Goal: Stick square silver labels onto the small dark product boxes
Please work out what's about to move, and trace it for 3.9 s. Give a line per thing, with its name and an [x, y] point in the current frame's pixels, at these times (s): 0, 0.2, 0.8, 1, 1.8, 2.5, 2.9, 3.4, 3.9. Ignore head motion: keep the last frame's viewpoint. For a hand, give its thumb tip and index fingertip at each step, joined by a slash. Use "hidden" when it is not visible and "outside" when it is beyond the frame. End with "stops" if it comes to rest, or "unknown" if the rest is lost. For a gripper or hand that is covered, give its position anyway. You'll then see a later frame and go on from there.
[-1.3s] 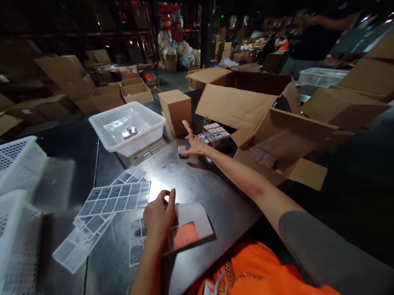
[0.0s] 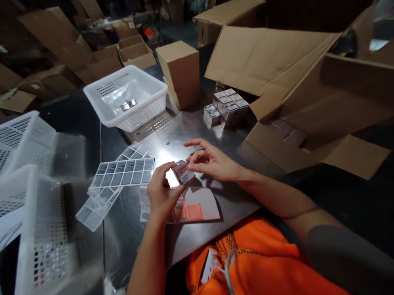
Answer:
label backing sheet with square silver labels: [186, 206] [186, 206] [186, 206] [186, 206] [182, 195] [168, 194] [196, 210] [196, 205] [197, 205]
small dark product box: [182, 172] [183, 172] [183, 172] [183, 172] [163, 169] [149, 167] [186, 167] [185, 170] [185, 171]
square silver label: [183, 168] [184, 171] [184, 171] [184, 171] [165, 165] [150, 163] hidden hidden hidden
square silver label: [195, 212] [195, 212] [195, 212] [195, 212] [191, 197] [181, 192] [192, 160] [188, 169] [187, 169]
left hand: [182, 178]/[177, 164] [183, 178]/[177, 165] [184, 178]/[177, 164] [183, 178]/[176, 165] [173, 170]/[155, 162] [159, 166]/[141, 161] [186, 178]/[172, 163] stops
right hand: [188, 169]/[183, 147] [187, 170]/[189, 147] [187, 169]/[191, 148] [187, 169]/[191, 148] [184, 164]/[192, 143] [181, 193]/[182, 195] [194, 158]/[195, 142] [191, 165]/[198, 145] [191, 165]/[198, 146]

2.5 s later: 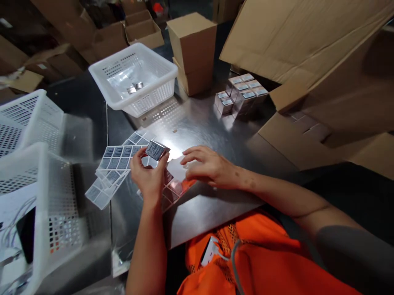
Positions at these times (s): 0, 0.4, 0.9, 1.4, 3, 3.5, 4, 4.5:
label backing sheet with square silver labels: [175, 182] [202, 199] [202, 195] [203, 195] [201, 184] [204, 185] [208, 185] [205, 191]
small dark product box: [155, 153] [194, 155] [193, 159] [193, 159] [271, 122] [349, 145] [324, 144] hidden
square silver label: [188, 181] [203, 149] [196, 158] [196, 158] hidden hidden hidden hidden
left hand: [166, 154]/[147, 147] [193, 167]/[179, 151] [191, 168]/[180, 150] [191, 169]/[180, 150] [179, 182]/[177, 168] unknown
right hand: [188, 182]/[189, 184] [204, 146]/[206, 130] [201, 154]/[209, 133] [201, 154]/[209, 134] [273, 138]/[272, 105] [354, 145]/[367, 139] [332, 158]/[314, 147] [215, 189]/[203, 166]

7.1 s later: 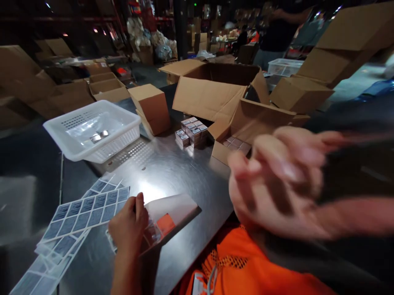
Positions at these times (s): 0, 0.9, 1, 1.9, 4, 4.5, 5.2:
label backing sheet with square silver labels: [161, 221] [175, 233] [176, 233] [180, 239] [176, 236] [172, 208] [171, 206]
small dark product box: [195, 135] [139, 202] [138, 194] [162, 197] [248, 153] hidden hidden
square silver label: hidden [147, 189] [143, 186] [163, 197] hidden hidden hidden
square silver label: [166, 224] [168, 241] [168, 242] [165, 249] [171, 246] [175, 211] [176, 206]
left hand: [138, 197]/[139, 210] [155, 195]/[150, 191] unknown
right hand: [208, 177]/[213, 152] [152, 199]/[150, 204] [151, 205]/[145, 205] [166, 191]/[166, 169] [256, 156]/[249, 145] unknown

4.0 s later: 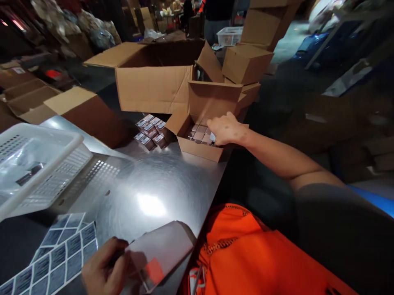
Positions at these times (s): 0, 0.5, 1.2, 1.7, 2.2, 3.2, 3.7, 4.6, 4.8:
label backing sheet with square silver labels: [157, 256] [147, 226] [143, 227] [135, 242] [154, 228] [131, 240] [124, 249] [142, 260] [140, 266]
small dark product box: [212, 137] hidden hidden hidden [217, 140] [134, 196] [134, 193] [128, 208] [131, 219]
square silver label: hidden hidden hidden hidden hidden hidden hidden [127, 208] [131, 220]
square silver label: [153, 270] [152, 228] [149, 225] [147, 224] [161, 231] [135, 237] [130, 235] [107, 178] [104, 191]
left hand: [125, 248]/[126, 256] [124, 228]/[125, 232] [122, 226]/[125, 229] [116, 233]/[120, 238] [133, 232]/[131, 233] [97, 244]/[108, 243] [91, 249]/[103, 246] [126, 225]/[105, 215] [133, 229]/[102, 214]

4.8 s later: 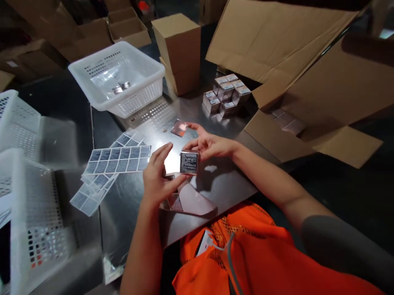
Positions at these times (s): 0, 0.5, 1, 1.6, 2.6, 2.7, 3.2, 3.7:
label backing sheet with square silver labels: [187, 199] [191, 196] [195, 190] [195, 190] [195, 190] [197, 191] [196, 201] [182, 188]
small dark product box: [190, 162] [184, 162] [188, 161] [187, 161] [186, 162] [187, 162] [333, 113] [305, 136]
square silver label: [179, 127] [195, 123] [189, 160] [188, 160] [187, 161] [188, 162] hidden hidden
left hand: [187, 170]/[172, 145] [186, 168]/[180, 153] [186, 166]/[179, 152] [188, 166]/[182, 152] [188, 166]/[181, 153] [188, 168]/[183, 154] [182, 182]/[178, 161] [165, 169]/[163, 157]
right hand: [201, 161]/[182, 126] [195, 144]/[196, 122] [193, 158]/[194, 137] [191, 158]/[195, 139] [188, 158]/[196, 141] [189, 162]/[194, 140] [317, 126]/[322, 104] [308, 139]/[305, 132]

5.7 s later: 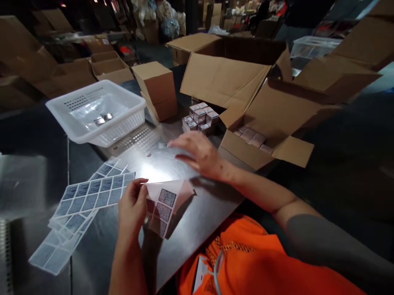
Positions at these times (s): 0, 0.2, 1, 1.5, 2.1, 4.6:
label backing sheet with square silver labels: hidden hidden [166, 226] [166, 217] [171, 217] [174, 219]
small dark product box: [199, 116] [196, 120] [177, 142] [167, 179] [176, 185] [268, 147]
square silver label: [164, 145] [194, 88] [169, 126] [173, 169] [177, 182] hidden
right hand: [179, 152]/[171, 145] [201, 113]/[193, 98] [182, 144]/[171, 134] [177, 190]/[179, 169] [180, 177]/[178, 157] [271, 150]/[268, 135]

